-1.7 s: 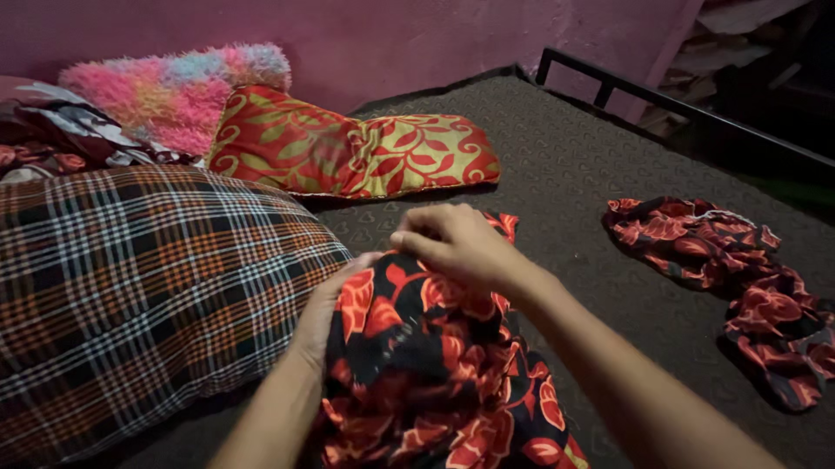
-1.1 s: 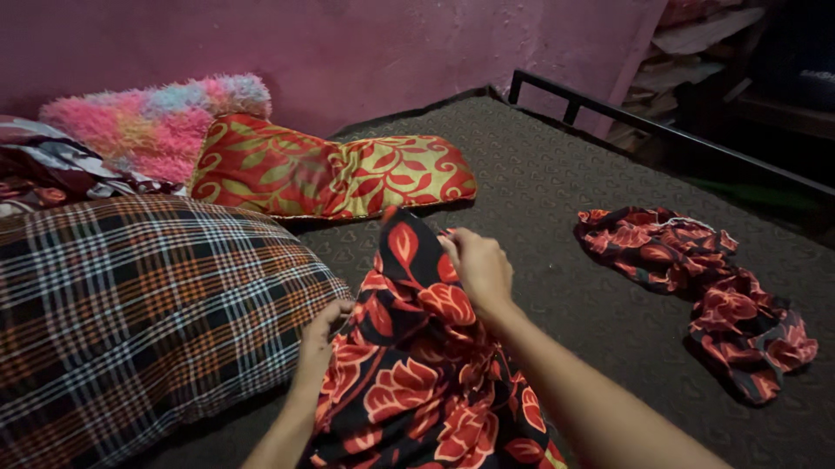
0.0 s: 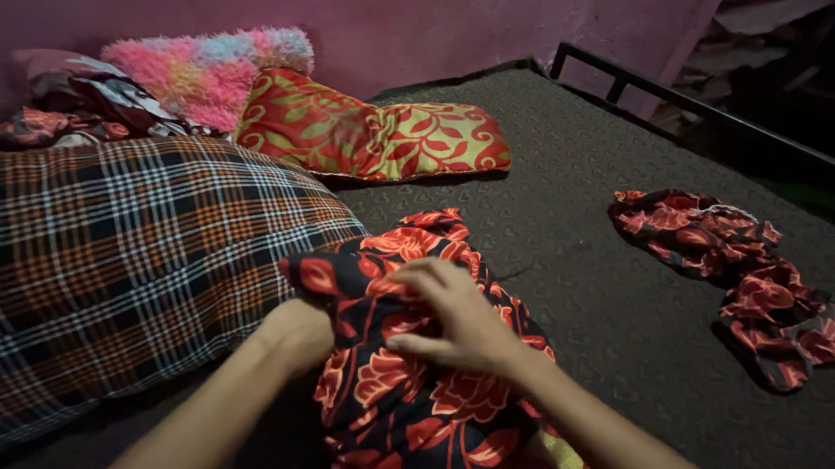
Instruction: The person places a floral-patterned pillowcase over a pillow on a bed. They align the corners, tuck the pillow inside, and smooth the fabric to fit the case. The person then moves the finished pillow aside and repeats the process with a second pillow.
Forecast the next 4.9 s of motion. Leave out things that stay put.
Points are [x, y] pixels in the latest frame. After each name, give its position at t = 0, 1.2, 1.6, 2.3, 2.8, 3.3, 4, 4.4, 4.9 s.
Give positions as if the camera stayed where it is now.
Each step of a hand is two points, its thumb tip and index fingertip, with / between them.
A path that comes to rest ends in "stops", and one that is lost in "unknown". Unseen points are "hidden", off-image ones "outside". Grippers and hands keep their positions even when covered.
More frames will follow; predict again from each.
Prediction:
black pillowcase with red flowers: [417, 345] [404, 342] [399, 342] [404, 345] [406, 326] [415, 297] [413, 302] [413, 318] [412, 330]
red and gold leaf-patterned pillow: [556, 448] hidden hidden [523, 449] hidden hidden hidden hidden hidden
left hand: [330, 333]/[328, 337] [285, 323]/[300, 304] [309, 409]/[332, 383] [276, 278]/[275, 274] [313, 271]/[340, 271] [356, 222]/[374, 227] [343, 270]/[364, 271] [316, 296]/[338, 299] [378, 325]/[361, 296]
right hand: [395, 334]/[397, 277] [400, 390]/[408, 379] [389, 344]/[385, 329] [432, 352]/[442, 346] [421, 317]/[424, 306] [432, 271]/[438, 261] [371, 328]/[378, 289] [420, 353]/[418, 341] [475, 317]/[509, 293]

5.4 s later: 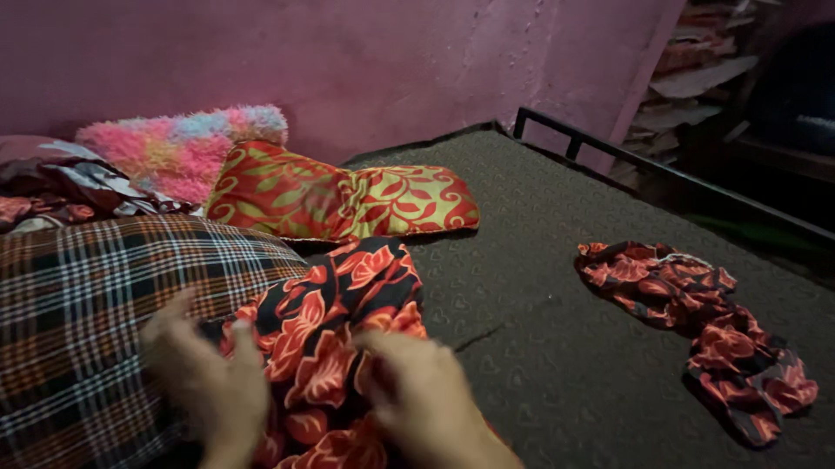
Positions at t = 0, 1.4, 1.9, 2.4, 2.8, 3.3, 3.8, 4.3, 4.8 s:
black pillowcase with red flowers: [333, 352] [363, 362] [337, 373] [213, 380] [242, 390] [289, 409] [289, 387] [341, 383] [323, 372]
red and gold leaf-patterned pillow: hidden [514, 466] outside outside outside outside outside [508, 462] [506, 458]
left hand: [249, 325]/[198, 299] [343, 338]/[342, 331] [342, 255]/[321, 231] [330, 331]/[314, 304] [366, 352]/[352, 345] [450, 394]/[444, 374] [399, 461]/[395, 435] [306, 381]/[325, 338] [357, 428]/[348, 368]
right hand: [369, 373]/[366, 340] [428, 301]/[415, 317] [424, 344]/[392, 346] [363, 419]/[367, 432] [426, 365]/[412, 378] [370, 351]/[371, 329] [369, 371]/[385, 327] [390, 371]/[400, 367] [405, 388]/[407, 384]

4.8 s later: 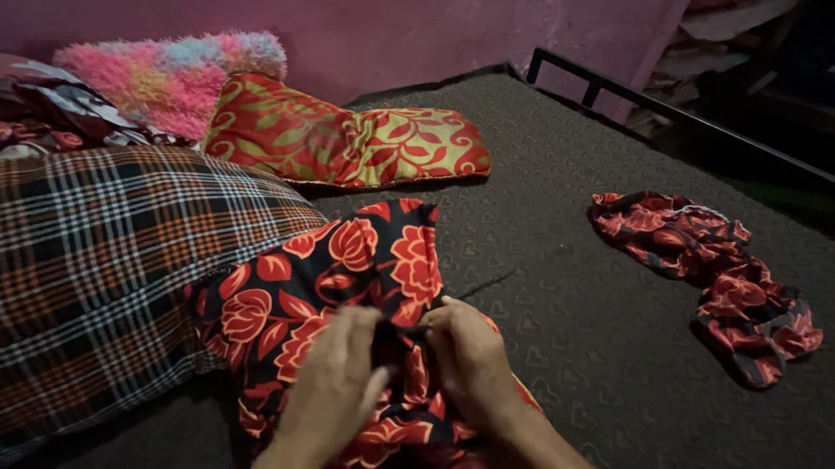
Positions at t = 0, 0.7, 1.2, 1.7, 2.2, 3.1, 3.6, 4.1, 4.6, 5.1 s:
black pillowcase with red flowers: [346, 313] [375, 336] [349, 314] [361, 303] [343, 329] [372, 352] [355, 357] [368, 347] [369, 351] [336, 251]
red and gold leaf-patterned pillow: [526, 396] [531, 410] [510, 423] [518, 413] hidden hidden hidden hidden [533, 427] [411, 371]
left hand: [378, 367]/[369, 311] [380, 315]/[379, 324] [389, 343]/[390, 348] [404, 347]/[412, 313] [237, 334]/[212, 315] [271, 384]/[278, 384] [299, 321]/[285, 313] [343, 341]/[320, 310] [323, 347]/[257, 315] [310, 228]/[220, 170]
right hand: [427, 330]/[429, 326] [448, 319]/[453, 312] [383, 217]/[389, 222] [452, 237]/[444, 263] [375, 333]/[394, 266] [446, 299]/[459, 269] [396, 354]/[398, 332] [421, 362]/[424, 335] [426, 325]/[446, 299] [391, 225]/[431, 180]

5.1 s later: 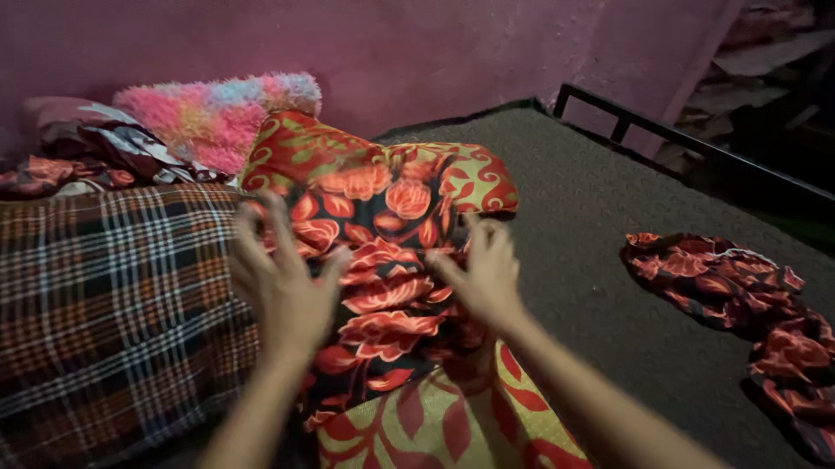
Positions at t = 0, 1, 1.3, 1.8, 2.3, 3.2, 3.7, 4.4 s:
black pillowcase with red flowers: [372, 280] [371, 278] [366, 269] [371, 272] [373, 262] [380, 267] [369, 249] [379, 199]
red and gold leaf-patterned pillow: [444, 414] [478, 405] [442, 400] [477, 380] [486, 405] [496, 390] [468, 361] [446, 321]
left hand: [348, 255]/[267, 195] [314, 394]/[311, 391] [269, 371]/[280, 372] [359, 374]/[354, 390] [395, 416]/[396, 350] [435, 364]/[451, 328] [407, 340]/[411, 301] [459, 244]/[459, 197]
right hand: [428, 255]/[471, 211] [382, 446]/[417, 367] [333, 459]/[342, 403] [358, 423]/[355, 390] [514, 380]/[455, 366] [464, 344]/[493, 296] [474, 319]/[465, 294] [467, 363]/[468, 306]

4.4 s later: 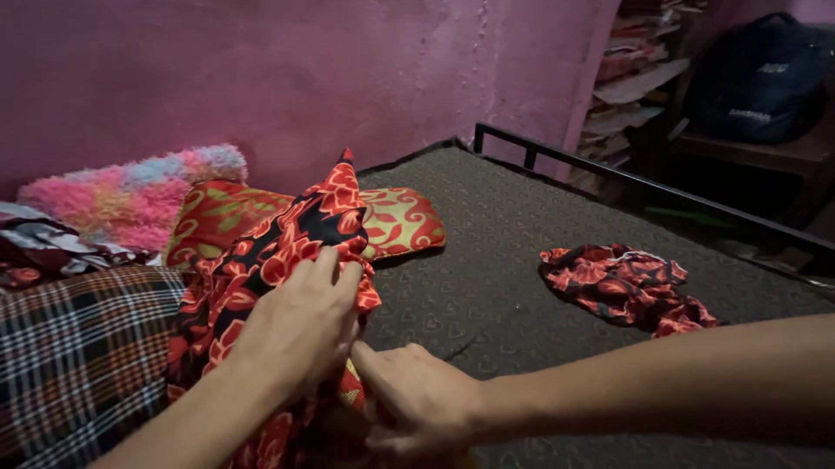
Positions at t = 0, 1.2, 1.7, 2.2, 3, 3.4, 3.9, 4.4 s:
black pillowcase with red flowers: [267, 293] [279, 300] [295, 342] [287, 369] [310, 373] [321, 371] [310, 361] [314, 337]
red and gold leaf-patterned pillow: [350, 397] [399, 442] outside [377, 462] outside outside outside outside
left hand: [352, 320]/[347, 277] [369, 346]/[379, 310] outside/[266, 445] outside outside outside [484, 461]/[457, 441] [444, 461]/[401, 456]
right hand: [373, 437]/[371, 377] [372, 346]/[383, 295] [399, 419]/[381, 382] outside [391, 463]/[368, 437] [402, 435]/[397, 425] [394, 402]/[404, 377] [429, 365]/[405, 349]

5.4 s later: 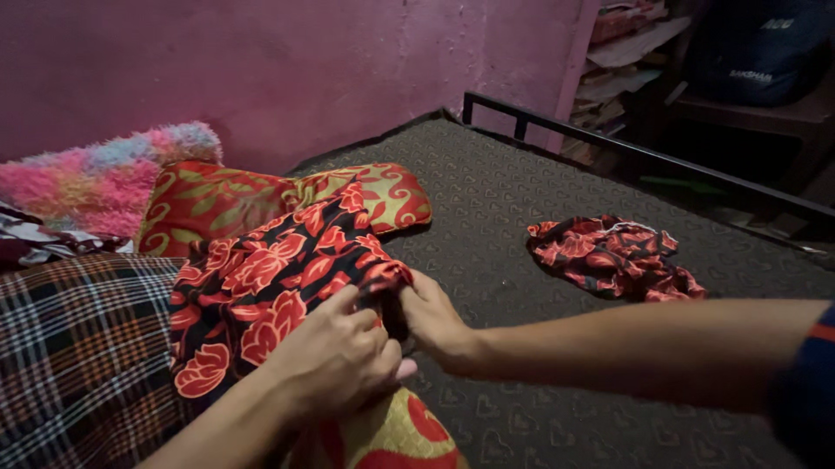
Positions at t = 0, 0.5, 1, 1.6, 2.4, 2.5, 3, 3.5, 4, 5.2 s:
black pillowcase with red flowers: [274, 287] [298, 300] [289, 327] [304, 330] [308, 355] [310, 355] [298, 346] [316, 256] [326, 264] [326, 281]
red and gold leaf-patterned pillow: [378, 433] [373, 427] [355, 457] [393, 466] outside outside outside outside [353, 389] [367, 421]
left hand: [412, 368]/[371, 357] [295, 376]/[336, 326] [165, 424]/[170, 406] outside/[236, 460] outside outside outside/[302, 433] [308, 391]/[296, 336] [228, 398]/[208, 368] [262, 396]/[245, 381]
right hand: [391, 282]/[370, 276] [432, 334]/[429, 326] outside/[279, 468] outside [441, 355]/[424, 353] [442, 359]/[433, 360] [420, 402]/[417, 378] [307, 392]/[307, 302] [255, 420]/[253, 387] outside/[259, 423]

